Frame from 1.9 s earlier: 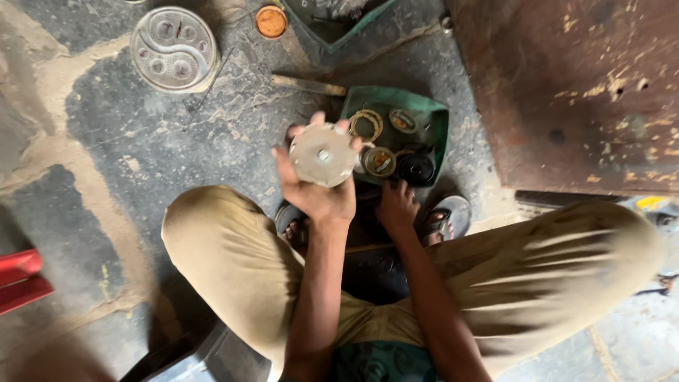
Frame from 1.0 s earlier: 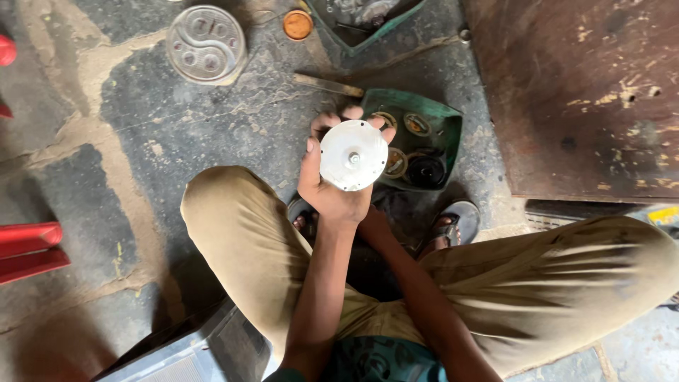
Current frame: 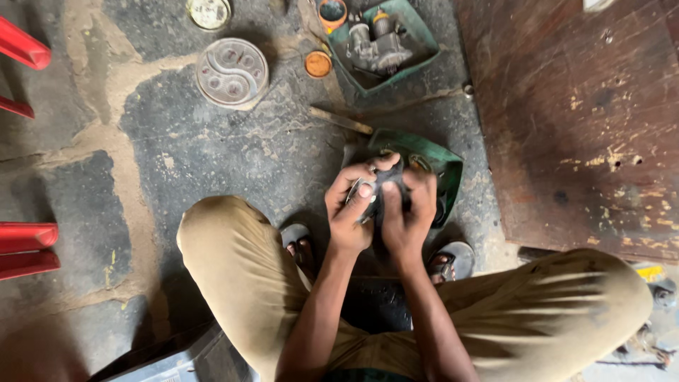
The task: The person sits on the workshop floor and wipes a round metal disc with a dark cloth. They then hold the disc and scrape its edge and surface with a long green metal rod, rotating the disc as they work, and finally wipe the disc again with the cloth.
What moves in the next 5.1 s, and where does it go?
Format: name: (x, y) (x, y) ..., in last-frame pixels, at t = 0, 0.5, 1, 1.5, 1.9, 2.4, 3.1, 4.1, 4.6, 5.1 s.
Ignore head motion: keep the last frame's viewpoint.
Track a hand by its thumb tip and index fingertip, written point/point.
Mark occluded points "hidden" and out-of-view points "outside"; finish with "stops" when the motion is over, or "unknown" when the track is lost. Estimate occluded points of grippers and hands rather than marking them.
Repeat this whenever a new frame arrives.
round metal disc: (362, 197) (348, 186) (356, 197) (360, 209) (347, 196) (358, 199) (344, 184) (359, 193) stops
dark cloth: (388, 196) (376, 186) (386, 190) (392, 166) (388, 219) (389, 201) (373, 216) (391, 226) (383, 224) (390, 219)
left hand: (362, 184)/(369, 176) (338, 188)/(354, 178) (331, 190)/(357, 178) (319, 200)/(344, 190) (303, 188)/(333, 173) (322, 186)/(350, 179) (310, 179)/(335, 167) (325, 187)/(350, 178) (320, 184)/(345, 176) (320, 181)/(347, 175)
right hand: (387, 187)/(394, 183) (360, 202)/(373, 205) (381, 182)/(389, 189) (406, 172)/(410, 180) (385, 196)/(393, 185) (379, 191)/(388, 183) (362, 205)/(366, 196) (381, 203)/(388, 201) (380, 201)/(386, 203) (390, 196)/(396, 195)

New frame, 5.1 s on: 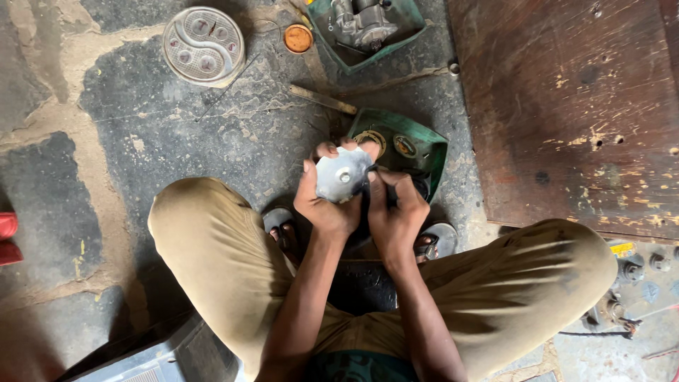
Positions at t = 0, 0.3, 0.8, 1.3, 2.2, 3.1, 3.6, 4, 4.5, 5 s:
round metal disc: (344, 175) (343, 169) (368, 186) (359, 186) (335, 184) (378, 187) (376, 187) (359, 183) (363, 185) (347, 169)
dark cloth: (373, 202) (365, 200) (398, 201) (378, 208) (364, 202) (391, 214) (385, 212) (376, 216) (381, 217) (383, 209)
left hand: (300, 163)/(329, 156) (308, 155)/(348, 144) (339, 173)/(360, 178) (327, 170)/(350, 173) (312, 160)/(335, 161) (374, 157)/(394, 162) (370, 161)/(386, 158) (346, 156)/(363, 153) (345, 159)/(362, 155) (328, 156)/(340, 139)
right hand: (374, 178)/(380, 177) (363, 180)/(367, 173) (397, 173)/(406, 171) (384, 178)/(379, 179) (360, 184)/(360, 185) (397, 177)/(390, 174) (398, 171)/(388, 184) (377, 188)/(374, 182) (387, 178)/(379, 193) (394, 182)/(400, 176)

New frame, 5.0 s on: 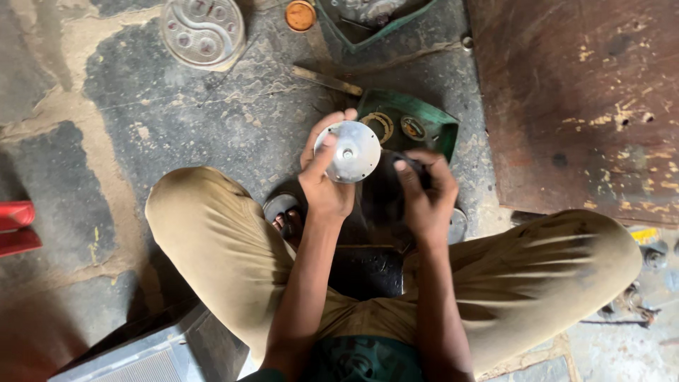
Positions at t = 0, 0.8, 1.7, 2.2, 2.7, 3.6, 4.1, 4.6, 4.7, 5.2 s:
round metal disc: (347, 152) (367, 169) (383, 177) (361, 173) (437, 175) (360, 171) (348, 179) (341, 178) (331, 175) (347, 177)
dark cloth: (386, 193) (385, 185) (386, 186) (399, 203) (390, 217) (395, 228) (374, 187) (364, 198) (366, 180) (368, 212)
left hand: (326, 138)/(339, 120) (329, 145)/(373, 142) (364, 164)/(407, 157) (322, 142)/(376, 134) (306, 168)/(380, 129) (309, 148)/(373, 142) (319, 181)/(346, 168) (308, 182)/(327, 173) (302, 175)/(320, 165) (308, 175)/(329, 168)
right hand: (397, 165)/(404, 158) (385, 170)/(389, 154) (376, 197)/(377, 194) (413, 189)/(416, 178) (453, 179)/(431, 161) (425, 209)/(429, 181) (369, 197)/(375, 176) (366, 197)/(365, 187) (357, 201)/(352, 190) (376, 188)/(376, 178)

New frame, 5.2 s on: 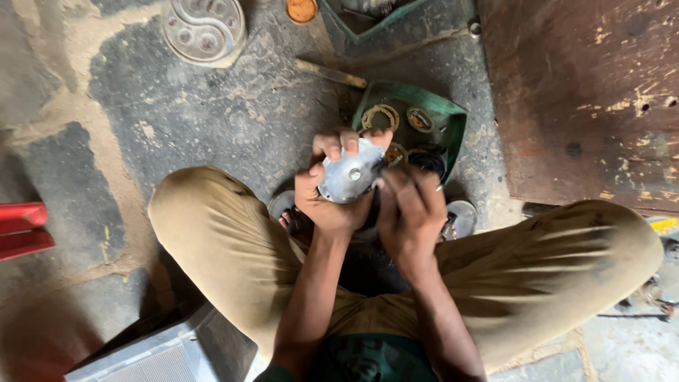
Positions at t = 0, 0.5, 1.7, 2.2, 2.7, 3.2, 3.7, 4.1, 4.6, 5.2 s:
round metal disc: (352, 172) (369, 183) (368, 183) (373, 192) (373, 193) (371, 192) (371, 191) (370, 189) (372, 190) (372, 179)
dark cloth: (375, 207) (393, 201) (391, 205) (391, 214) stops
left hand: (312, 171)/(333, 163) (339, 177)/(362, 173) (341, 181)/(366, 185) (349, 194)/(377, 192) (342, 189)/(370, 189) (340, 189)/(367, 189) (341, 188)/(370, 188) (338, 182)/(368, 181) (345, 180)/(374, 179) (346, 160)/(373, 157)
right hand: (382, 182)/(381, 172) (392, 189)/(390, 178) (396, 180)/(397, 176) (406, 187)/(403, 181) (407, 189)/(410, 190) (403, 194)/(407, 194) (405, 188)/(408, 192) (402, 192)/(409, 195) (405, 187)/(406, 190) (409, 180)/(409, 188)

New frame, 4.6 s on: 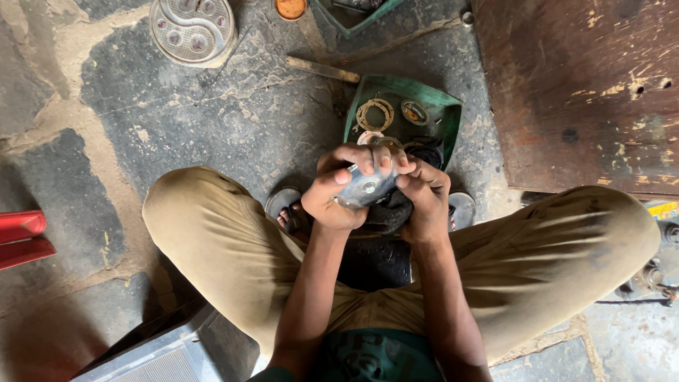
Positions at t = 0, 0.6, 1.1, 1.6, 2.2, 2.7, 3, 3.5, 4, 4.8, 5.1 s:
round metal disc: (367, 185) (366, 174) (365, 165) (364, 164) (365, 162) (367, 164) (368, 165) (356, 158) (380, 151) (375, 155) (374, 156)
dark cloth: (389, 212) (389, 207) (382, 207) (383, 205) (383, 206) (385, 200) (386, 201) (381, 203) (396, 196) (390, 197) (389, 198)
left hand: (339, 176)/(368, 173) (339, 156)/(366, 151) (340, 147)/(364, 142) (340, 145)/(362, 142) (344, 142)/(363, 138) (345, 143)/(367, 139) (348, 144)/(370, 141) (322, 143)/(349, 136) (368, 129)/(381, 112) (371, 133)/(381, 120) (372, 133)/(381, 120)
right hand: (401, 180)/(402, 184) (405, 173)/(405, 182) (394, 169)/(396, 171) (396, 170)/(394, 169) (393, 167)/(392, 167) (397, 167)/(395, 168) (399, 171)/(390, 163) (389, 172)/(385, 166) (413, 159)/(406, 151) (403, 163)/(397, 159) (402, 166)/(396, 160)

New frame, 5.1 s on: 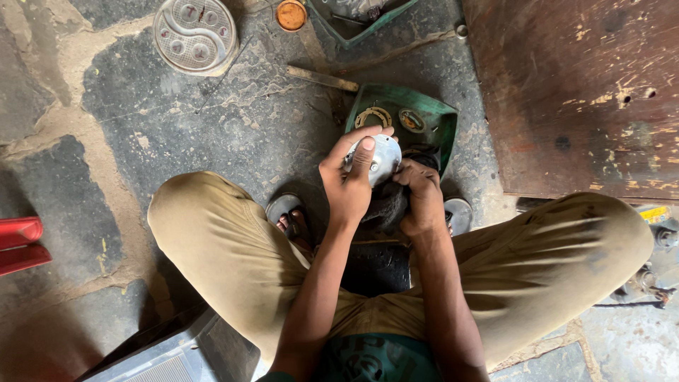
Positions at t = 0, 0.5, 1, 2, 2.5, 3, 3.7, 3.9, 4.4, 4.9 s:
dark cloth: (387, 204) (388, 203) (385, 204) (383, 202) (382, 203) (383, 203) (385, 199) (384, 200) (386, 199) (369, 205)
left hand: (371, 140)/(380, 128) (372, 140)/(380, 129) (368, 139)/(375, 129) (366, 138)/(373, 127) (366, 137)/(372, 127) (364, 137)/(371, 128) (371, 141)/(377, 131) (370, 138)/(377, 128) (372, 140)/(380, 131) (357, 136)/(364, 127)
right hand: (400, 172)/(394, 167) (402, 171)/(397, 164) (398, 172)/(393, 167) (398, 170)/(395, 168) (395, 171)/(393, 169) (395, 171)/(391, 168) (401, 168)/(396, 164) (396, 168)/(395, 165) (401, 164)/(396, 161) (379, 170)/(378, 162)

